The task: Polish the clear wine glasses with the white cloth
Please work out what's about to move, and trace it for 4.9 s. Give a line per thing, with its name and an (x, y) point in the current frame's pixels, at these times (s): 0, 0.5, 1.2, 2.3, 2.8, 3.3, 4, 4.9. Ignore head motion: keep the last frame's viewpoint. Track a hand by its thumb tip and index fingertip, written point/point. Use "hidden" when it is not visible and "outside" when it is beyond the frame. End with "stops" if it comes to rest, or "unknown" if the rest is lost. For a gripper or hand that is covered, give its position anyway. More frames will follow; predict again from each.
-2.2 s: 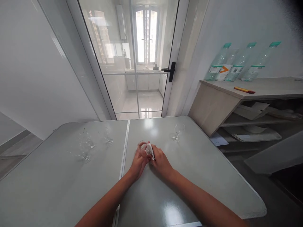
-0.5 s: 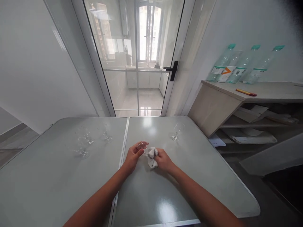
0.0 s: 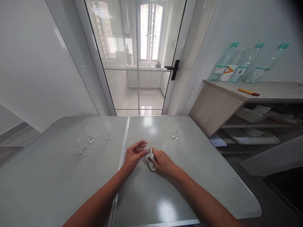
white cloth: (151, 159) (157, 149) (161, 145) hidden (164, 144) (164, 145) (154, 163) (160, 139)
clear wine glass: (145, 151) (149, 149) (154, 152) (155, 137) (165, 131) stops
clear wine glass: (107, 131) (107, 131) (107, 131) (107, 131) (107, 131) (107, 131) (105, 133) (142, 145)
left hand: (146, 151)/(144, 141) (150, 157)/(145, 142) (154, 160)/(152, 146) (145, 145)/(140, 137) (141, 144)/(141, 140) (120, 136)/(120, 135) (110, 132)/(102, 132) (135, 140)/(141, 137)
right hand: (151, 159)/(150, 158) (158, 142)/(155, 146) (161, 145)/(159, 147) (159, 157)/(151, 147) (167, 145)/(162, 137) (167, 145)/(162, 138) (153, 159)/(151, 159) (160, 143)/(167, 148)

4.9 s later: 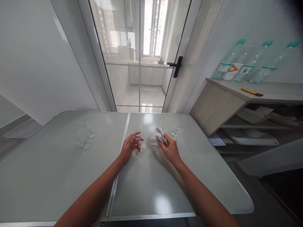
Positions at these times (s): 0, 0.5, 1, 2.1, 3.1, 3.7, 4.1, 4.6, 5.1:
white cloth: (159, 136) (159, 134) (151, 140) (154, 145) (155, 149) (154, 146) (152, 149) (153, 150) (157, 148)
clear wine glass: (141, 141) (146, 141) (147, 143) (150, 146) (153, 150) (152, 148) (149, 151) (150, 152) (153, 147)
left hand: (134, 136)/(140, 133) (144, 147)/(143, 136) (143, 146)/(144, 136) (148, 152)/(149, 141) (151, 151)/(151, 156) (150, 149)/(149, 151) (145, 149)/(142, 156) (148, 148)/(143, 157) (148, 153)/(149, 145)
right hand: (159, 140)/(165, 145) (161, 139)/(164, 144) (154, 146)/(155, 137) (158, 144)/(156, 136) (156, 146)/(152, 137) (157, 140)/(153, 136) (151, 155)/(143, 153) (154, 146)/(150, 146) (160, 138)/(159, 139)

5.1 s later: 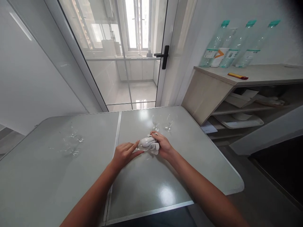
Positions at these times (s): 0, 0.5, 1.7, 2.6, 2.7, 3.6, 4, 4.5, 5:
white cloth: (150, 144) (151, 138) (143, 146) (145, 143) (143, 146) (145, 143) (152, 133) (147, 145) (150, 138)
clear wine glass: (144, 145) (143, 148) (142, 152) (143, 149) (143, 150) (144, 150) (141, 138) (141, 145) (140, 145)
left hand: (141, 151)/(141, 142) (141, 154)/(140, 144) (143, 152)/(139, 146) (141, 152)/(142, 145) (141, 154)/(142, 150) (142, 151)/(138, 152) (137, 144)/(134, 145) (141, 149)/(134, 155) (140, 143)/(140, 153)
right hand: (151, 134)/(152, 135) (153, 142)/(149, 137) (151, 151)/(143, 151) (146, 149)/(143, 149) (144, 152)/(139, 149) (148, 147)/(146, 149) (152, 143)/(149, 143) (151, 149)/(141, 137) (153, 146)/(145, 135)

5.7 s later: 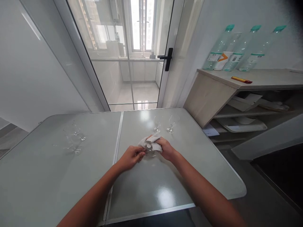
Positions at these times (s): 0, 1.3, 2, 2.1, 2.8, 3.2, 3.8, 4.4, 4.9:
white cloth: (151, 143) (146, 151) (146, 159) (145, 156) (149, 139) (150, 139) (146, 140) (149, 144) (150, 146)
clear wine glass: (148, 150) (141, 147) (138, 147) (138, 147) (136, 140) (139, 142) (136, 143) (142, 146) (134, 141)
left hand: (145, 153)/(141, 160) (140, 144)/(136, 134) (138, 149)/(138, 138) (140, 150)/(137, 138) (133, 143)/(127, 134) (141, 150)/(134, 139) (140, 148)/(132, 136) (145, 153)/(140, 141) (138, 144)/(131, 134)
right hand: (151, 141)/(150, 144) (146, 151)/(144, 150) (146, 154)/(148, 156) (146, 156)/(146, 155) (152, 137)/(149, 135) (150, 139)/(149, 138) (158, 130)/(144, 137) (152, 143)/(148, 138) (156, 145)/(150, 146)

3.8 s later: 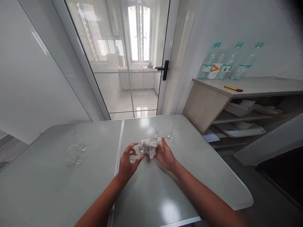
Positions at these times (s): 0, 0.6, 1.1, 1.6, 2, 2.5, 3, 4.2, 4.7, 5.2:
white cloth: (149, 148) (152, 152) (153, 154) hidden hidden hidden hidden (134, 159) (136, 164) (143, 152)
clear wine glass: (139, 152) (145, 155) (136, 149) (139, 148) (143, 146) (145, 136) (145, 131) stops
clear wine glass: (74, 157) (74, 157) (74, 157) (74, 157) (74, 157) (74, 157) (74, 157) (67, 157) (119, 148) (133, 158)
left hand: (143, 157)/(135, 145) (148, 162)/(143, 150) (141, 152)/(134, 142) (144, 154)/(137, 143) (145, 151)/(139, 140) (138, 147)/(134, 141) (137, 147)/(135, 144) (74, 154)/(64, 154) (125, 149)/(118, 141) (136, 163)/(134, 150)
right hand: (160, 138)/(147, 146) (154, 151)/(151, 146) (158, 153)/(153, 154) (151, 167)/(142, 159) (150, 167)/(142, 158) (150, 159)/(144, 145) (149, 153)/(144, 140) (141, 155)/(139, 154) (140, 154)/(141, 157) (144, 157)/(141, 152)

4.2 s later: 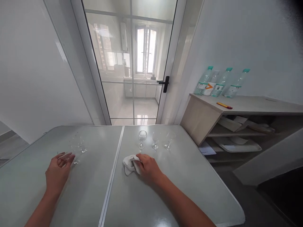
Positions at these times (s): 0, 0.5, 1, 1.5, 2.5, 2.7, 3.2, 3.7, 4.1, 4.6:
white cloth: (131, 165) (133, 169) (140, 158) (136, 164) (137, 167) (136, 163) (139, 164) (149, 153) (135, 159) (147, 149)
clear wine glass: (69, 157) (119, 152) (130, 163) (134, 167) (130, 173) (131, 167) (133, 170) (130, 168) (129, 172) (135, 164)
left hand: (75, 154)/(66, 154) (123, 154)/(118, 145) (133, 169)/(132, 155) (135, 171)/(136, 168) (130, 166)/(129, 180) (134, 172)/(133, 160) (133, 169)/(134, 175) (129, 163)/(135, 162) (131, 163)/(134, 168) (134, 170)/(131, 165)
right hand: (137, 161)/(136, 160) (137, 160)/(138, 163) (141, 163)/(138, 158) (140, 165)/(136, 152) (139, 187)/(133, 157) (141, 156)/(136, 149) (142, 164)/(136, 151) (154, 146)/(150, 141) (134, 173)/(129, 168) (155, 151)/(155, 151)

